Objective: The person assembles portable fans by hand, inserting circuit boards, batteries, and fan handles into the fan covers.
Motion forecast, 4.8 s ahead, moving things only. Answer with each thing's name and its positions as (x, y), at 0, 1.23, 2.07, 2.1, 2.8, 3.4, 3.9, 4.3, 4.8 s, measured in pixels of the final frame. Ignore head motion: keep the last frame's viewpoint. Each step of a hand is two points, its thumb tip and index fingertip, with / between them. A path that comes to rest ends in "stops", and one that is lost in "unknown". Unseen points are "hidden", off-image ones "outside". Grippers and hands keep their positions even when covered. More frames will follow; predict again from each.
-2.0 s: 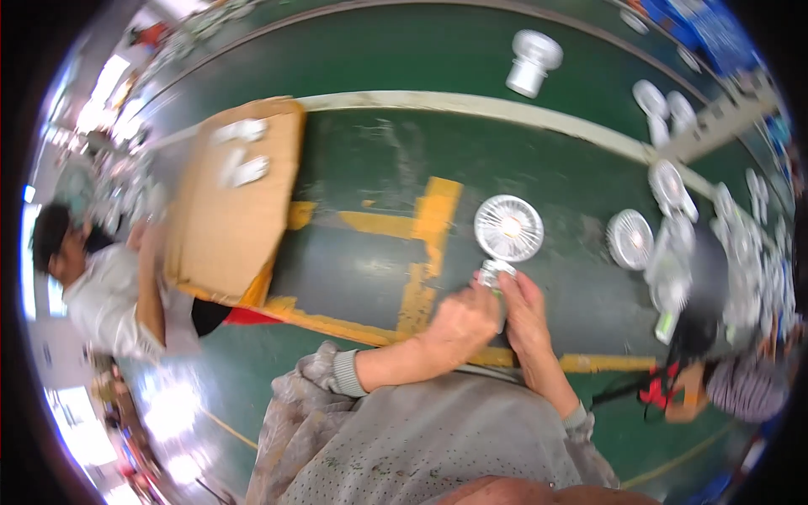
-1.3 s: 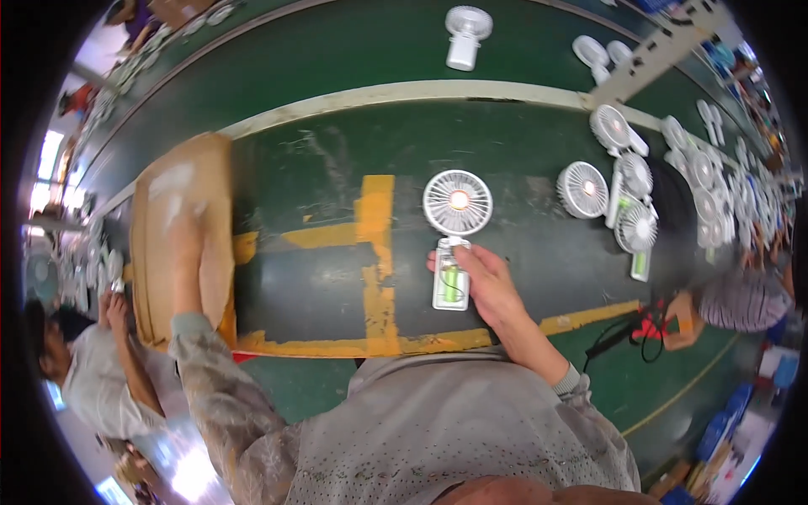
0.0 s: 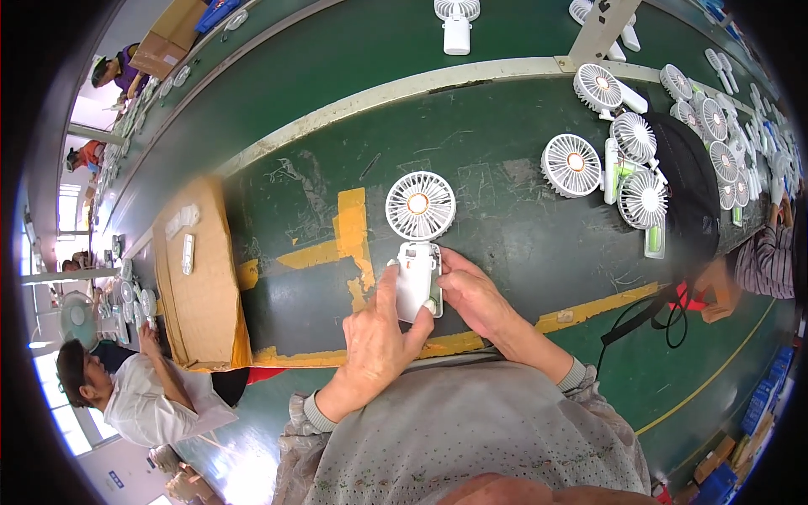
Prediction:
white handheld fan: (420, 234) (405, 242) (423, 205) (414, 192) (326, 43) stops
white handle cover: (413, 280) (408, 284) (395, 249) (384, 233) (328, 63) stops
round white fan head: (571, 165) (571, 165) (571, 165) (571, 165) (472, 194) (423, 241) (357, 215) (392, 234) (407, 234)
white fan handle with green battery: (611, 170) (611, 170) (611, 170) (611, 170) (611, 170) (520, 240) (474, 269) (443, 300) (435, 310)
small green circuit board: hidden hidden hidden hidden (538, 171) (538, 171) (474, 228) (465, 296) (459, 296)
left hand: (422, 311)/(389, 266) (435, 316)/(411, 279) (424, 265)/(431, 264) (406, 248)/(415, 245) (445, 193)/(431, 148) (420, 261)/(406, 215) (356, 231)/(349, 182) (395, 237)/(373, 185) (410, 233)/(394, 187)
right hand: (440, 280)/(418, 248) (424, 272)/(417, 256) (452, 246)/(451, 224) (463, 237)/(467, 212) (465, 230)/(487, 181) (536, 229)/(528, 211) (486, 225)/(467, 234) (441, 273)/(437, 272) (437, 277)/(431, 280)

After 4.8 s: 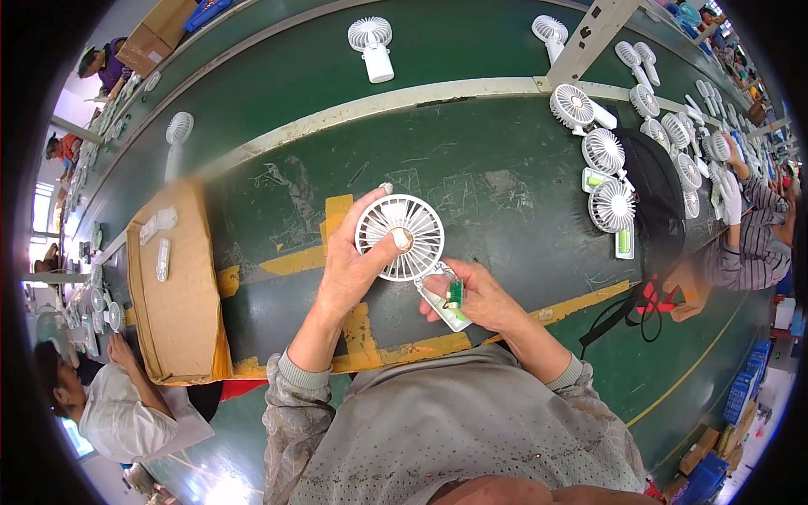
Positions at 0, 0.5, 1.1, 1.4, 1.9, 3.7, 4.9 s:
round white fan head: (400, 237) (408, 214) stops
white fan handle with green battery: (444, 299) (440, 285) (440, 280) (443, 279) (445, 275) (432, 271) (435, 277)
small green circuit board: (454, 293) (435, 261) (431, 260) (429, 261) (429, 256) hidden (431, 261)
left hand: (405, 236)/(387, 192) (425, 270)/(423, 261) (415, 277)/(416, 261) (408, 269)/(410, 264) (408, 269)/(409, 268) (415, 292)/(425, 261) (413, 274)/(420, 252)
right hand: (427, 279)/(419, 284) (430, 262)/(421, 268) (432, 258)/(421, 261) (434, 257)/(423, 263) (448, 242)/(423, 255) (431, 278)/(419, 259) (440, 266)/(427, 259)

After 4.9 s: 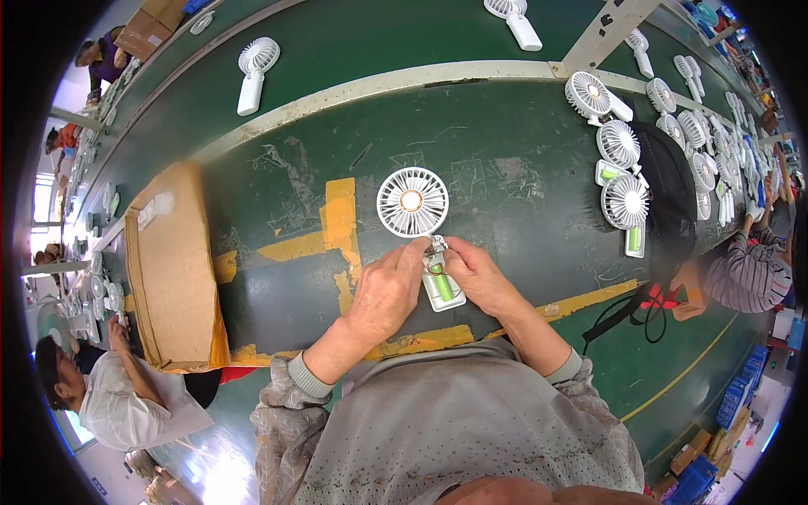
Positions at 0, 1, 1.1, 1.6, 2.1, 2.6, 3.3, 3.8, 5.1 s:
round white fan head: (413, 202) (383, 206) (326, 221) (314, 253) (327, 179) (404, 201) (498, 181) (489, 179) (417, 198)
white fan handle with green battery: (441, 276) (400, 284) (361, 296) (334, 331) (348, 259) (412, 279) (476, 264) (471, 258) (405, 286)
white handle cover: hidden hidden hidden (151, 215) (225, 239) (369, 276) (424, 270) (434, 268) (419, 279)
left hand: (415, 264)/(424, 242) (415, 268)/(411, 262) (412, 271)/(409, 267) (227, 212)/(225, 203) (170, 201)/(168, 194) (370, 258)/(373, 237) (417, 305)/(385, 264) (422, 304)/(397, 257) (433, 298)/(420, 285)
right hand: (444, 255)/(431, 248) (439, 241)/(426, 242) (436, 241)/(424, 240) (452, 237)/(439, 237) (441, 240)/(427, 237) (435, 244)/(420, 243) (445, 273)/(418, 239) (441, 281)/(415, 241) (438, 265)/(425, 238)

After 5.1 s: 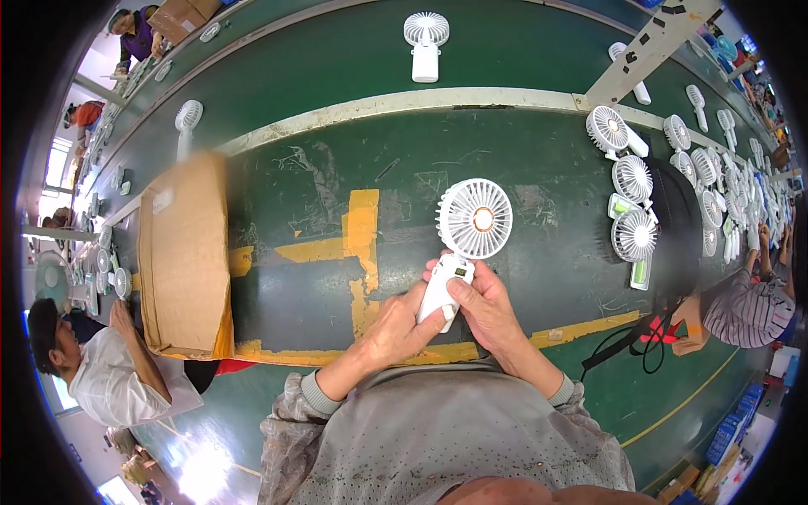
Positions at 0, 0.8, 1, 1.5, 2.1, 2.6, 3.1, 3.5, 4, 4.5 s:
round white fan head: (475, 218) (378, 38) (349, 25) (431, 16) stops
white fan handle with green battery: (444, 293) (346, 79) (342, 60) (434, 49) stops
white handle cover: (444, 290) (346, 79) (342, 60) (434, 49) stops
round white fan head: (634, 235) (636, 232) (617, 229) (469, 230) (437, 261) (406, 229) (376, 229) (433, 232) (430, 235) (437, 220)
white fan handle with green battery: (621, 206) (621, 206) (621, 206) (621, 206) (543, 260) (517, 317) (518, 309) (485, 307) (469, 307) (465, 293)
left hand: (444, 312)/(432, 298) (332, 97)/(319, 86) (339, 82)/(320, 66) (462, 258)/(455, 194) (436, 284)/(445, 226) (407, 238)/(396, 203) (368, 236)/(369, 201) (434, 240)/(416, 190) (434, 236)/(419, 201) (446, 286)/(445, 267)
right hand: (453, 281)/(442, 254) (616, 223)/(657, 216) (597, 228)/(636, 217) (485, 255)/(499, 214) (535, 259)/(525, 236) (485, 283)/(471, 278) (480, 267)/(461, 277) (455, 280)/(444, 277) (450, 287)/(440, 286) (456, 264)/(442, 269)

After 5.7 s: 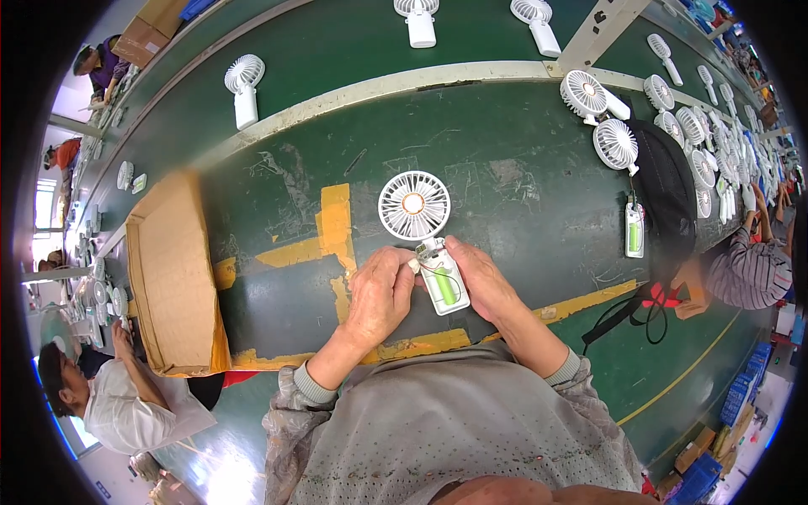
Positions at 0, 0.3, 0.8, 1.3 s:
right hand: (452, 236)/(424, 251) (448, 243)/(426, 251) (443, 251)/(424, 254) (444, 249)/(423, 252)

